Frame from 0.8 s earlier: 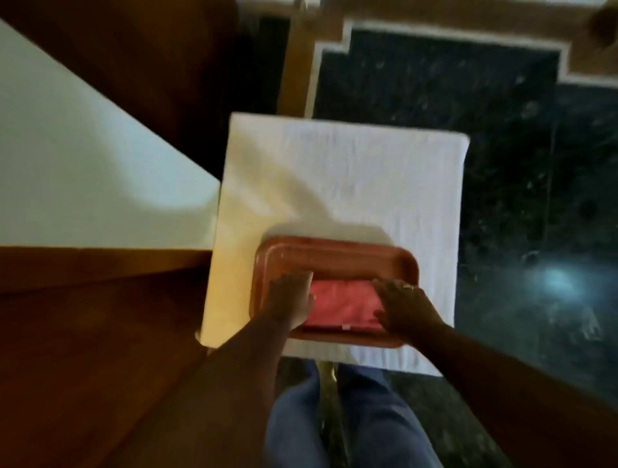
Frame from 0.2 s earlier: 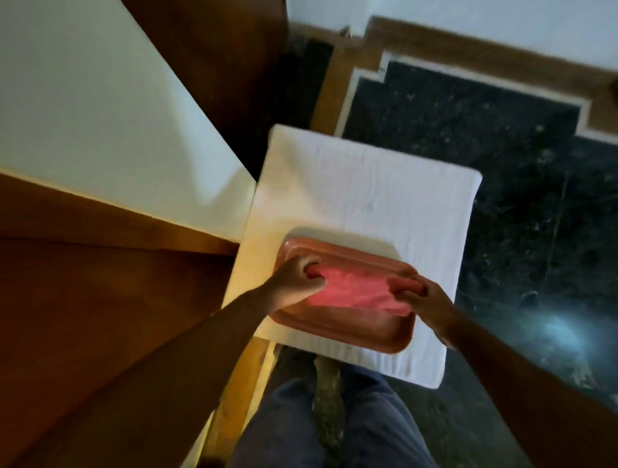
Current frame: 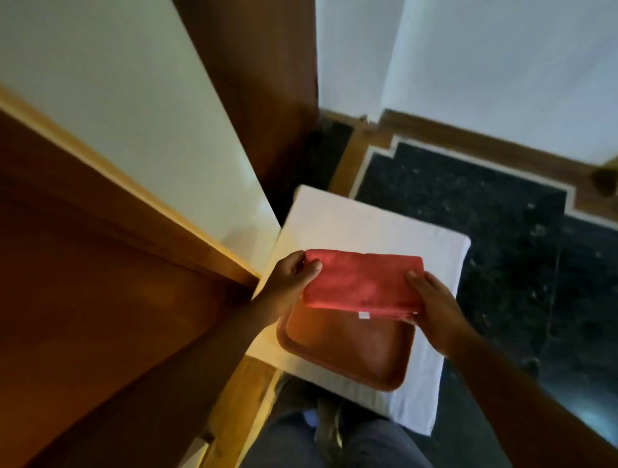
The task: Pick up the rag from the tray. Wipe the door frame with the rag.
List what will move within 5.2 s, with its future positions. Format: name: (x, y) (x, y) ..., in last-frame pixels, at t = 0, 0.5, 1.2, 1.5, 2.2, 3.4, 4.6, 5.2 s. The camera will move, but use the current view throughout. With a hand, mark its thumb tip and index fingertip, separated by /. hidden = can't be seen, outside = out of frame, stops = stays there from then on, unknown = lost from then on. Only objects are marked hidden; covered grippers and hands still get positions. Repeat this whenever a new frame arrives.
folded red rag: (363, 283) (1, 199) hidden outside (23, 203) hidden hidden hidden
left hand: (322, 264)/(323, 262) outside unknown
right hand: (398, 278)/(396, 274) (111, 110)/(137, 118) unknown

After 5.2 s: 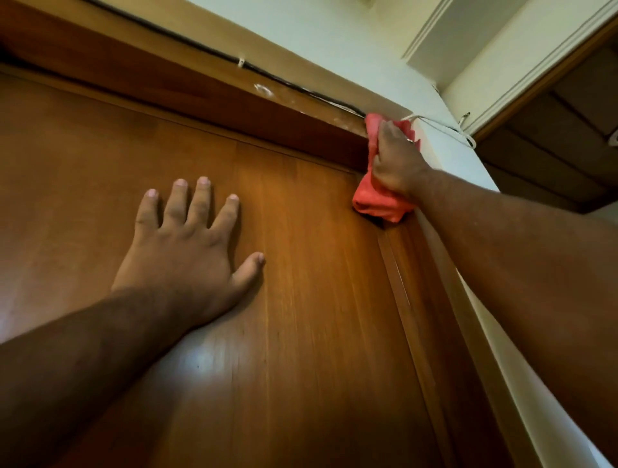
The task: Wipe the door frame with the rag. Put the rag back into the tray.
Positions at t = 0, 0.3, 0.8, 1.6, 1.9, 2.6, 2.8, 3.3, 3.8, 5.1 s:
folded red rag: (384, 169) (275, 136) (335, 153) (250, 131) (5, 49) (376, 174) (376, 175) outside outside hidden
left hand: (264, 250)/(232, 190) (262, 253)/(231, 195) (242, 250)/(216, 188) (3, 250)/outside (3, 252)/outside (283, 325)/(239, 252) (318, 370)/(278, 302) (324, 369)/(281, 293) outside unknown
right hand: (378, 158)/(380, 138) (263, 144)/(255, 74) (316, 146)/(325, 95) (210, 101)/(238, 68) outside (354, 181)/(379, 122) (353, 185)/(382, 131) outside/(508, 453) outside/(499, 391) unknown

